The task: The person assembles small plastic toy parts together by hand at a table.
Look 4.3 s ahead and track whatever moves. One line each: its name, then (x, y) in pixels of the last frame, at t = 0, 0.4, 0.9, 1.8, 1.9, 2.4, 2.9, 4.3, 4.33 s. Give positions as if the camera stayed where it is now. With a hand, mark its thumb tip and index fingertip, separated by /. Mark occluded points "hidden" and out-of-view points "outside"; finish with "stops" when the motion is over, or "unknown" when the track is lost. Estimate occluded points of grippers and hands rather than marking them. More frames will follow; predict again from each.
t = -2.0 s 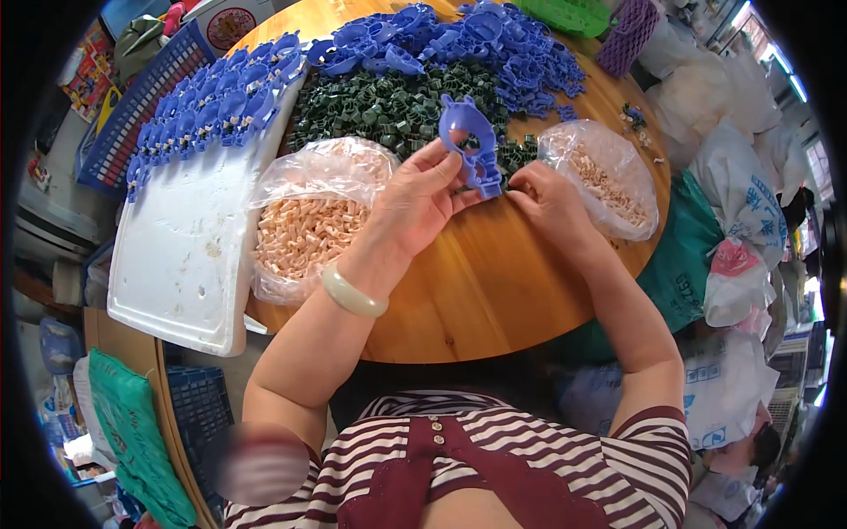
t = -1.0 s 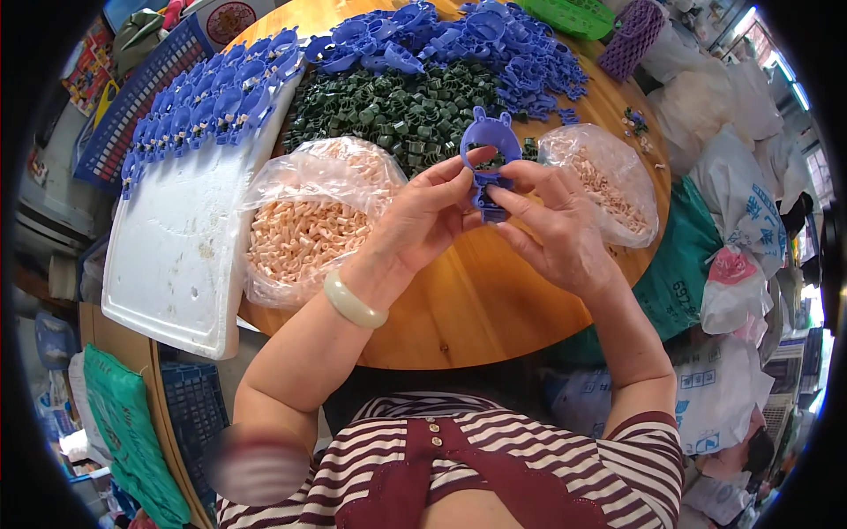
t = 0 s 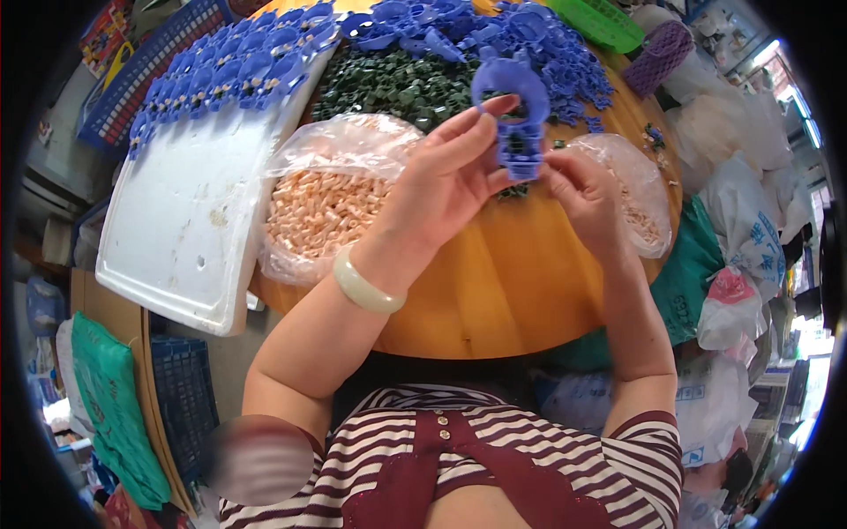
blue plastic toy shell with ears: (515, 116) (613, 210) (585, 179) (540, 156) (543, 158) (541, 157) stops
small dark green plastic insert: (520, 145) (607, 257) (587, 226) (539, 191) (542, 193) hidden hidden hidden hidden
small peach plastic peg: hidden hidden hidden (569, 167) (563, 170) (546, 179) (544, 188) (536, 191) (536, 191)
left hand: (491, 117)/(517, 106) (586, 220)/(612, 174) (572, 176)/(594, 151) (525, 161)/(539, 137) (528, 166)/(541, 138) (535, 184)/(537, 134) (535, 193)/(535, 131) (534, 204)/(533, 143) (532, 203)/(532, 144)
right hand: (546, 174)/(541, 164) (439, 202)/(426, 189) (366, 205)/(360, 198) (587, 177)/(581, 167) (578, 183)/(571, 174) (555, 194)/(549, 189) (550, 204)/(553, 197) (544, 200)/(549, 195) (544, 199)/(549, 194)

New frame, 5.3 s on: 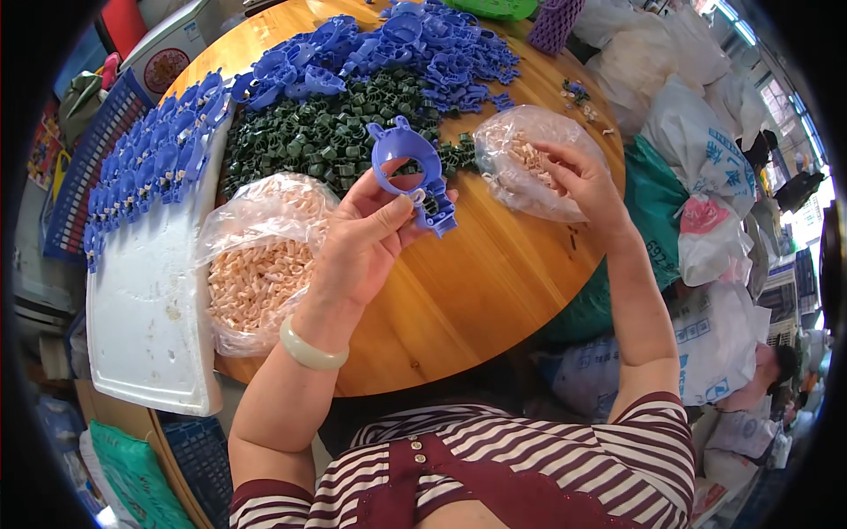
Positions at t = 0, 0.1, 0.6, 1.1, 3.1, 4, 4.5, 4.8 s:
blue plastic toy shell with ears: (414, 176) (416, 178) (424, 178) (429, 181) (449, 178) (442, 207) (449, 218) (449, 217)
small dark green plastic insert: (431, 205) (434, 208) (442, 209) hidden hidden (419, 213) (429, 222) (429, 222)
small peach plastic peg: (417, 196) (420, 199) (431, 202) (437, 211) hidden (431, 223) (439, 234) (439, 234)
small peach plastic peg: hidden hidden (487, 176) (446, 189) hidden (426, 196) (435, 206) (434, 206)
left hand: (406, 196)/(412, 155) (408, 199)/(414, 157) (419, 204)/(419, 157) (435, 222)/(419, 153) (448, 245)/(474, 202) (405, 201)/(416, 175) (415, 212)/(424, 186) (416, 211)/(424, 187)
right hand: (547, 168)/(538, 154) (542, 173)/(530, 157) (502, 175)/(501, 169) (458, 192)/(465, 186) (462, 158)/(454, 166) (471, 153)/(478, 173) (485, 105)/(477, 92) (475, 119)/(470, 106)

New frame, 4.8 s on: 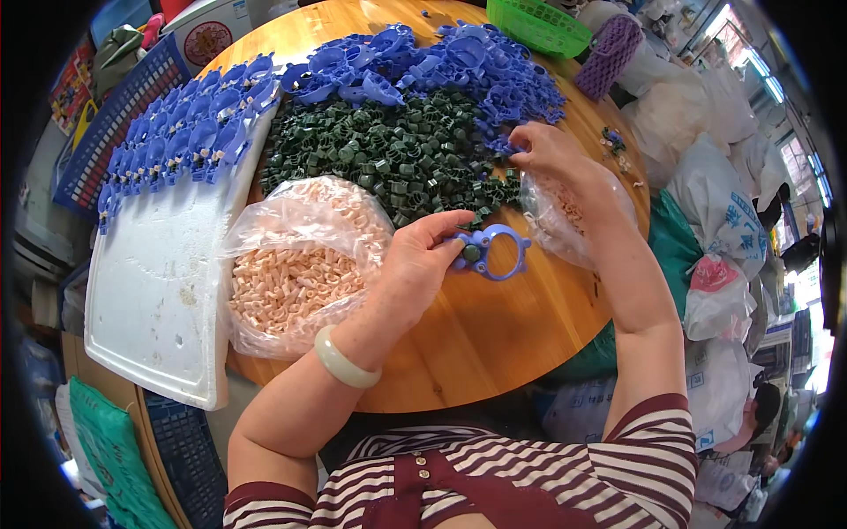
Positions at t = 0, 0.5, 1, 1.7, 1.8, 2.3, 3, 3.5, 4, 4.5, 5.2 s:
blue plastic toy shell with ears: (491, 251) (486, 250) (488, 248) (491, 250) (491, 254) (492, 260) (494, 264) stops
small blue plastic toy arm: hidden hidden (511, 154) (503, 210) (503, 225) (501, 238) (496, 236) (494, 242) (497, 240) (499, 238) (503, 235)
right hand: (520, 155)/(517, 141) (523, 160)/(516, 150) (519, 166)/(507, 151) (523, 217)/(513, 205) (510, 234)/(499, 217) (512, 249)/(494, 235) (509, 245)/(497, 237) (508, 248)/(498, 241) (505, 246)/(498, 235) (504, 245)/(492, 230) (511, 244)/(499, 228)

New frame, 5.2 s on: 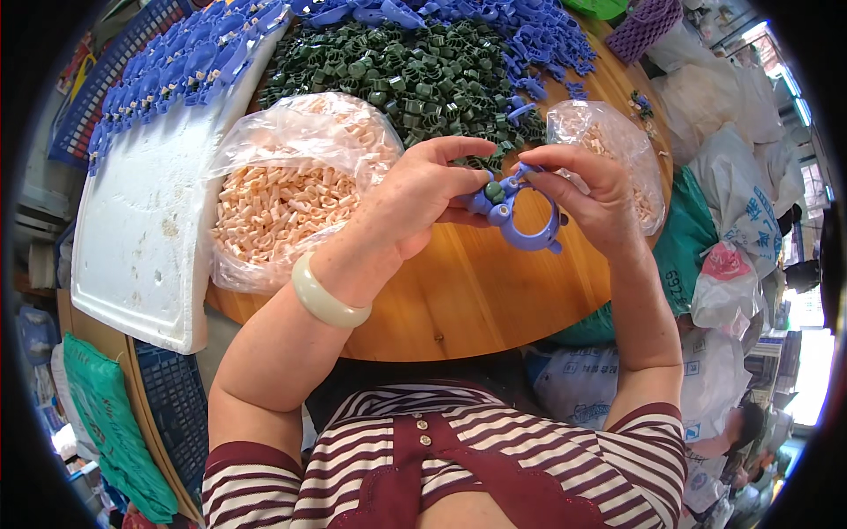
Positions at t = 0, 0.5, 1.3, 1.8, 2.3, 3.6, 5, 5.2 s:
blue plastic toy shell with ears: (517, 209) (518, 211) (515, 213) (516, 214) (509, 204) (500, 169) (501, 182) (500, 182)
small dark green plastic insert: (495, 192) (495, 194) (495, 195) (498, 197) (490, 192) (478, 163) (487, 173) (488, 174)
small peach plastic peg: (503, 212) (503, 213) (503, 213) (506, 214) (496, 211) (490, 179) hidden hidden
small blue plastic toy arm: (528, 169) (527, 177) (518, 183) (519, 185) (527, 182) (509, 145) (517, 155) (517, 157)
small blue plastic toy arm: (523, 111) (523, 111) (523, 111) (523, 111) (522, 111) (548, 220) (508, 183) (507, 183)
left hand: (484, 170)/(492, 152) (487, 173)/(494, 151) (485, 175)/(491, 154) (487, 175)/(495, 155) (485, 173)/(489, 148) (465, 147)/(465, 126) (474, 156)/(474, 143) (476, 157)/(474, 143)
right hand: (537, 180)/(525, 160) (533, 186)/(525, 165) (533, 194)/(522, 173) (532, 196)/(523, 178) (543, 129)/(535, 118) (546, 225)/(548, 211) (527, 198)/(520, 181) (528, 197)/(518, 183)

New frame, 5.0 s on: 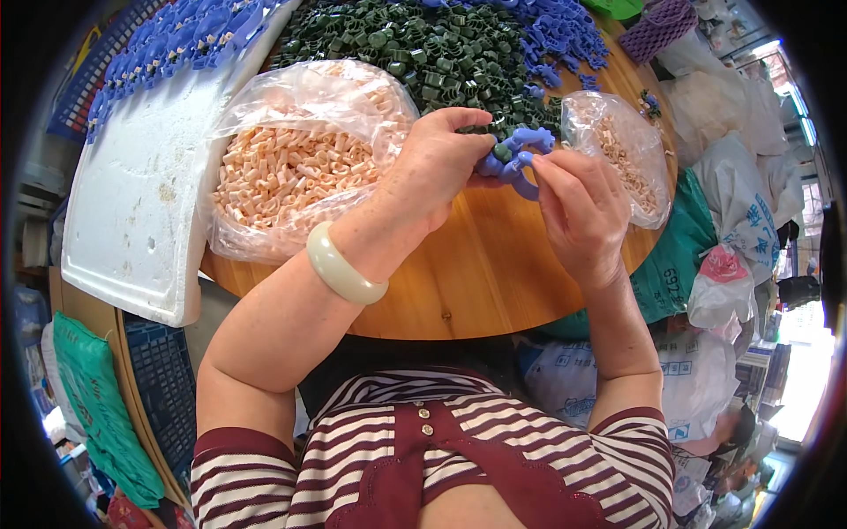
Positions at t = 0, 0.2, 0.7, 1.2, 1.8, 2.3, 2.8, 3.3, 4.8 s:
blue plastic toy shell with ears: (516, 161) (516, 162) (516, 162) (518, 169) (527, 150) (541, 151) (397, 46) (92, 116) (101, 112)
small blue plastic toy arm: (528, 160) (526, 160) (540, 176) (532, 182) (529, 173) (540, 176) hidden hidden hidden
left hand: (492, 133)/(490, 122) (494, 134)/(490, 121) (493, 132)/(490, 119) (495, 139)/(492, 123) (495, 122)/(508, 94) (509, 141)/(526, 115) (344, 77)/(350, 24) (96, 131)/(83, 128) (368, 4)/outside
right hand: (543, 179)/(539, 160) (544, 178)/(537, 162) (545, 188)/(537, 164) (535, 198)/(530, 174) (575, 160)/(568, 135) (578, 179)/(585, 160) (588, 171)/(588, 148) (569, 174)/(563, 160) (549, 180)/(542, 166)

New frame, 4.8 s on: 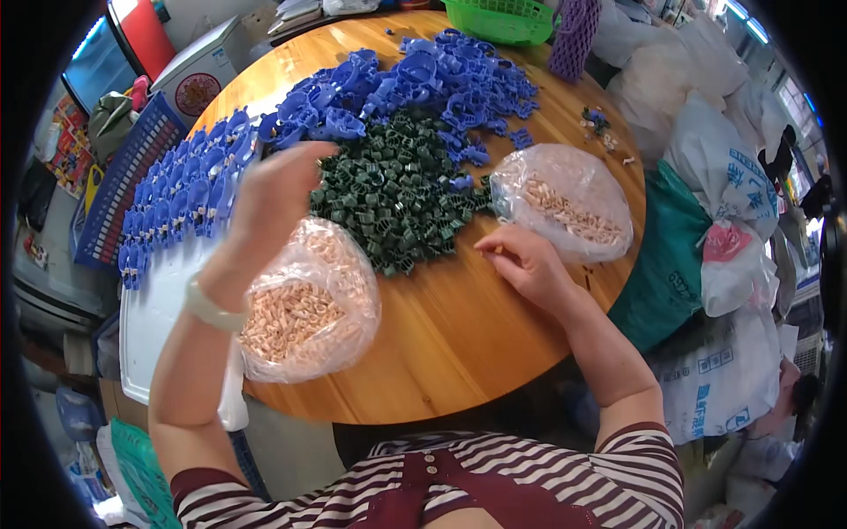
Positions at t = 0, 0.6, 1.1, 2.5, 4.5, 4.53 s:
blue plastic toy shell with ears: hidden hidden (351, 123) (403, 196) (414, 201) (414, 201)
small dark green plastic insert: hidden hidden hidden (460, 246) (428, 233) (428, 234)
left hand: (290, 178)/(310, 153) (486, 302)/(489, 283) (360, 206)/(345, 173) (382, 199)/(405, 187) (405, 225)/(417, 186) (405, 226)/(417, 186)
right hand: (495, 257)/(483, 248) (417, 165)/(411, 154) (356, 130)/(366, 127) (474, 254)/(471, 247) (442, 243)/(436, 231) (442, 244)/(436, 232)

